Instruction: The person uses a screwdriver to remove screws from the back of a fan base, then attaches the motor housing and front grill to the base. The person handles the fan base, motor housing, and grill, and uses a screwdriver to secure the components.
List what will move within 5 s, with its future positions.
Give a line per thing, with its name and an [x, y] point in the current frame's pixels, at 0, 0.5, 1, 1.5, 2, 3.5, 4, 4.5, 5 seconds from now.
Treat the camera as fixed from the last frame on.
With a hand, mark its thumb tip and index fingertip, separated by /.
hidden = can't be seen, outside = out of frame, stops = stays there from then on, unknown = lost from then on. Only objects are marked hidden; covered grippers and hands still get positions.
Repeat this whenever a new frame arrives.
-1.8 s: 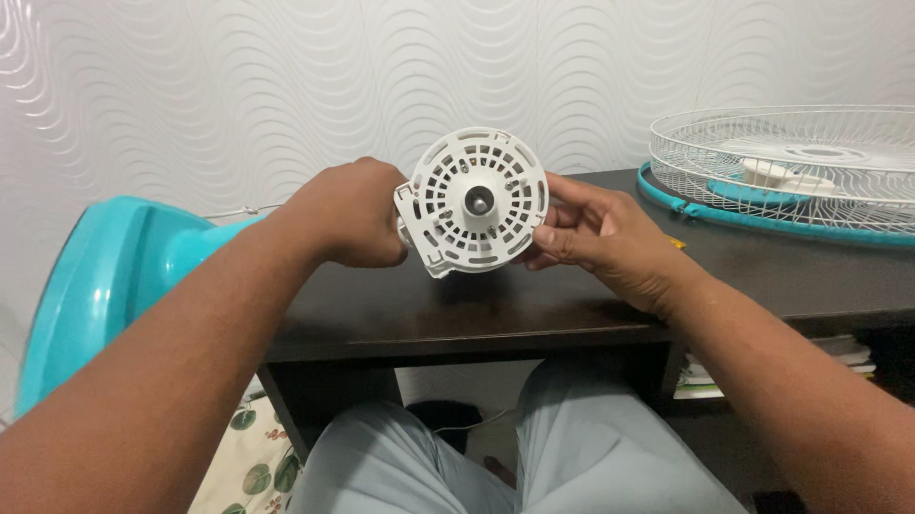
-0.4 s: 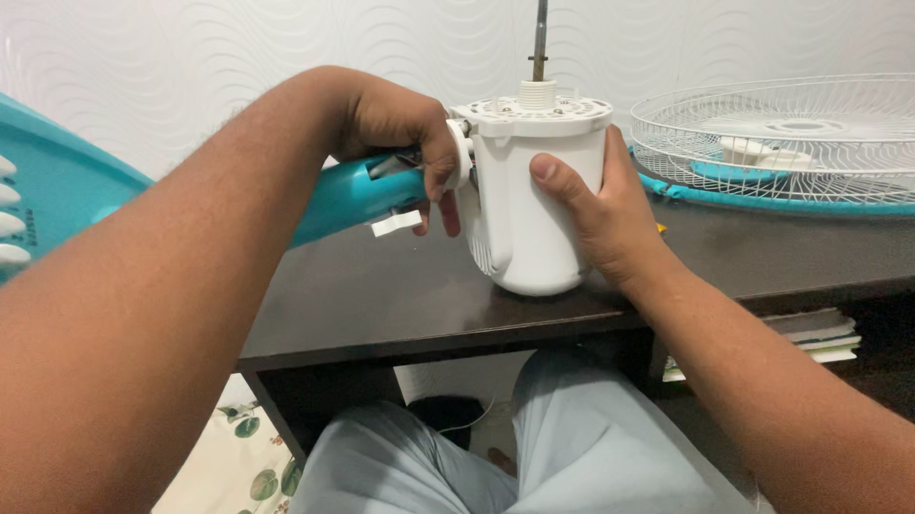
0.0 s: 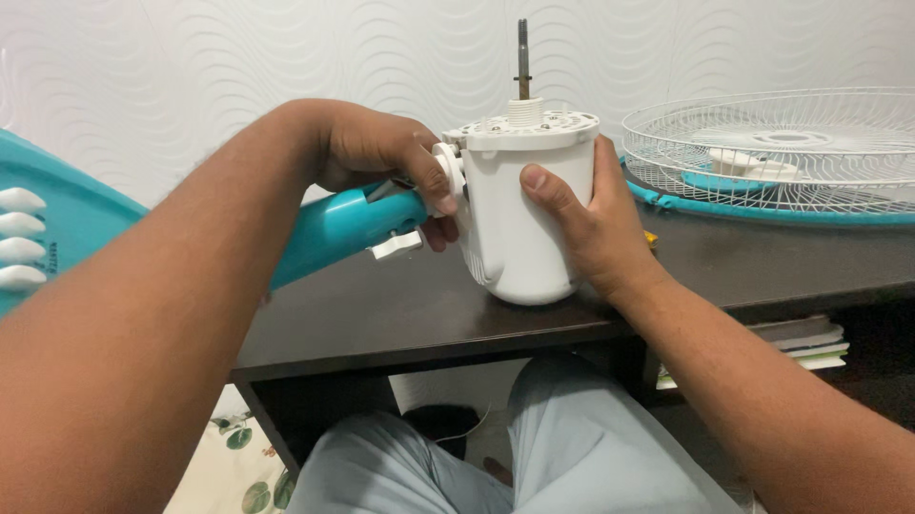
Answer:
left hand: [446, 214]/[458, 214] [482, 232]/[460, 113] [473, 220]/[478, 108] [471, 217]/[466, 108] [501, 189]/[454, 169] [425, 138]/[440, 121] [430, 124]/[458, 145] [573, 127]/[495, 105] [569, 150]/[497, 122]
right hand: [531, 171]/[557, 140] [541, 171]/[565, 142] [542, 165]/[569, 135] [542, 167]/[567, 136] [541, 168]/[562, 134] [471, 211]/[598, 91] [479, 215]/[628, 95] [500, 193]/[562, 136] [527, 202]/[525, 161]

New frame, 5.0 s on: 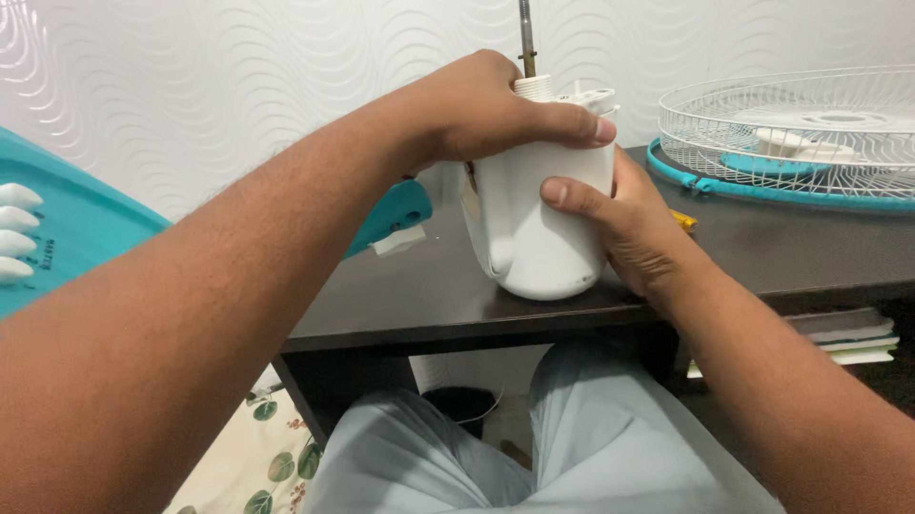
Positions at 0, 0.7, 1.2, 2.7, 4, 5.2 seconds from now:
left hand: [595, 135]/[519, 108] [513, 170]/[448, 76] [481, 162]/[464, 147] [548, 126]/[515, 133] [579, 129]/[530, 116] [564, 136]/[526, 105]
right hand: [550, 189]/[547, 148] [537, 196]/[545, 147] [537, 187]/[547, 144] [610, 120]/[549, 137] [596, 134]/[550, 137] [580, 132]/[538, 142]

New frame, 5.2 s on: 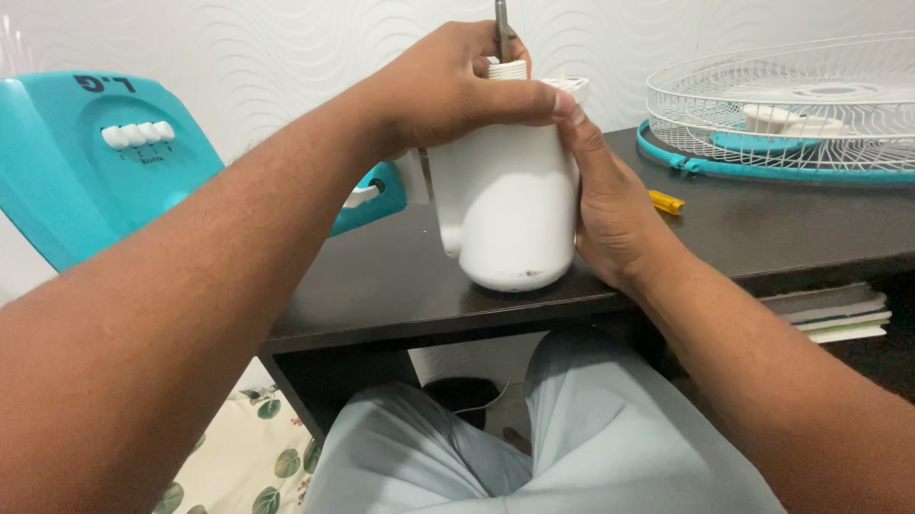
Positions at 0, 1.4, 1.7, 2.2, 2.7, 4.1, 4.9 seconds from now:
teal table fan body with white motor housing: [497, 183] [507, 185] [520, 179] [492, 200] [486, 202] [474, 196] [481, 185]
left hand: [555, 112]/[517, 81] [513, 189]/[553, 72] [519, 143]/[500, 97] [463, 70]/[512, 95] [458, 119]/[468, 102] [451, 175]/[435, 128] [454, 152]/[429, 137]
right hand: [572, 107]/[531, 121] [485, 217]/[575, 106] [484, 204]/[609, 84] [492, 233]/[583, 90] [465, 224]/[534, 99] [459, 204]/[463, 129] [474, 208]/[538, 79]

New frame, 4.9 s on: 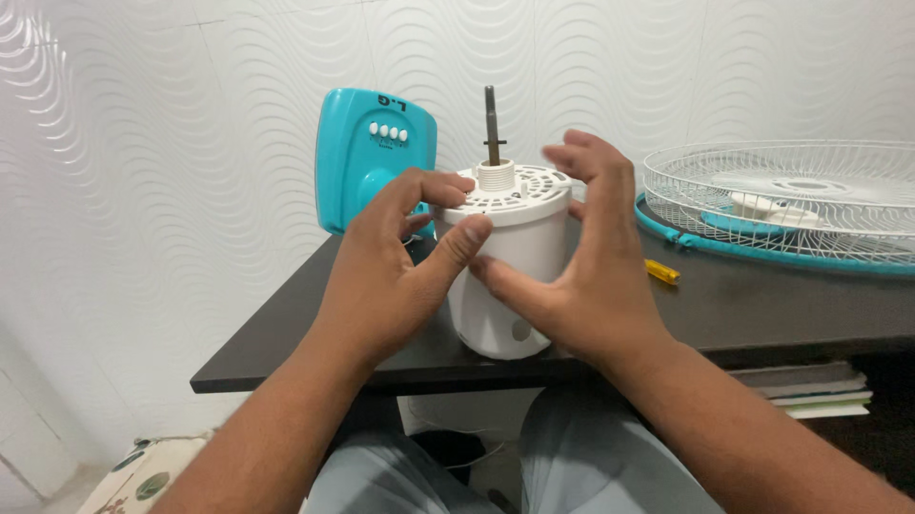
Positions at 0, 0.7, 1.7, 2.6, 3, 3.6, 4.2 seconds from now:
teal table fan body with white motor housing: [500, 250] [489, 264] [431, 262] [422, 259] [413, 257] [419, 262] [451, 261]
left hand: [481, 222]/[457, 203] [435, 195]/[454, 167] [449, 219]/[367, 184] [411, 196]/[364, 204] [410, 191]/[340, 205] [447, 195]/[353, 220] [479, 213]/[391, 240]
right hand: [492, 269]/[556, 163] [517, 322]/[552, 239] [475, 299]/[477, 236] [445, 253]/[458, 191] [441, 239]/[456, 176] [397, 284]/[484, 171] [426, 266]/[491, 163]

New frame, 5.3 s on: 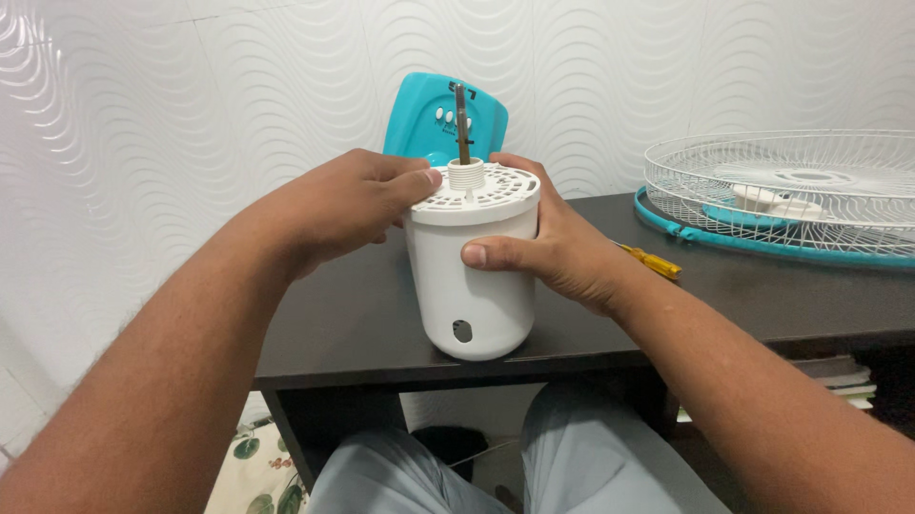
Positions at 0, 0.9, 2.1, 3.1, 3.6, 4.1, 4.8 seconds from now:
teal table fan body with white motor housing: [472, 250] [460, 250] [462, 249] [472, 236] [496, 234] [516, 235] [522, 227]
left hand: [438, 176]/[430, 183] [482, 181]/[463, 217] [493, 182]/[437, 227] [474, 267]/[439, 241] [453, 255]/[472, 239] [469, 260]/[477, 271] [496, 234]/[454, 202]
right hand: [472, 255]/[506, 158] [446, 260]/[488, 162] [460, 255]/[482, 209] [481, 292]/[513, 221] [475, 300]/[560, 181] [509, 288]/[571, 187] [511, 284]/[590, 169]

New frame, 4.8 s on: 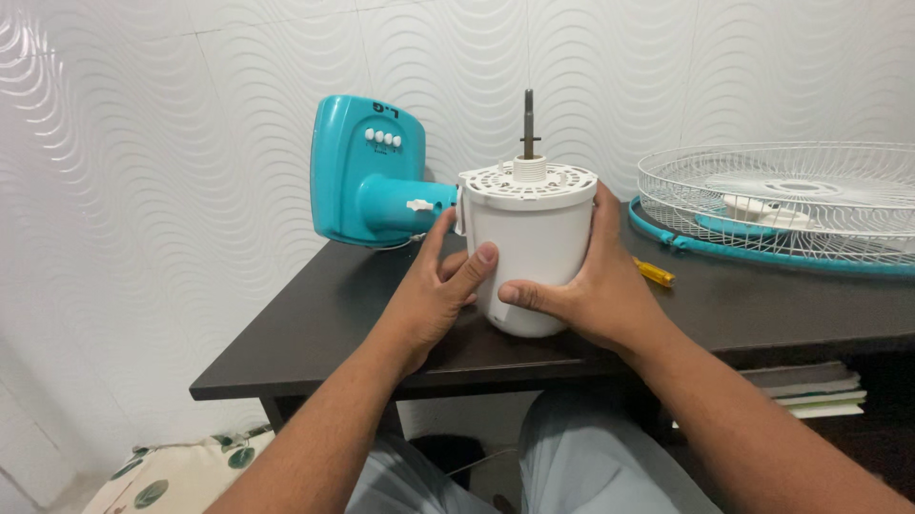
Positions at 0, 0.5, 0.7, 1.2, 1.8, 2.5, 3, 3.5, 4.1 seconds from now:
teal table fan body with white motor housing: [515, 240] [531, 243] [532, 240] [530, 242] [518, 252] [492, 256] [512, 248] [532, 248] [552, 239]
left hand: [489, 246]/[448, 215] [516, 276]/[461, 219] [516, 283]/[461, 219] [478, 298]/[460, 217] [457, 272]/[380, 212] [361, 208]/[395, 237] [301, 134]/[311, 128] [328, 221]/[322, 206] [105, 248]/[49, 185]
right hand: [504, 295]/[579, 184] [524, 285]/[587, 199] [525, 283]/[591, 198] [524, 286]/[591, 195] [527, 278]/[583, 203] [510, 326]/[535, 198] [545, 324]/[533, 245] [538, 254]/[560, 201] [574, 225]/[580, 174]

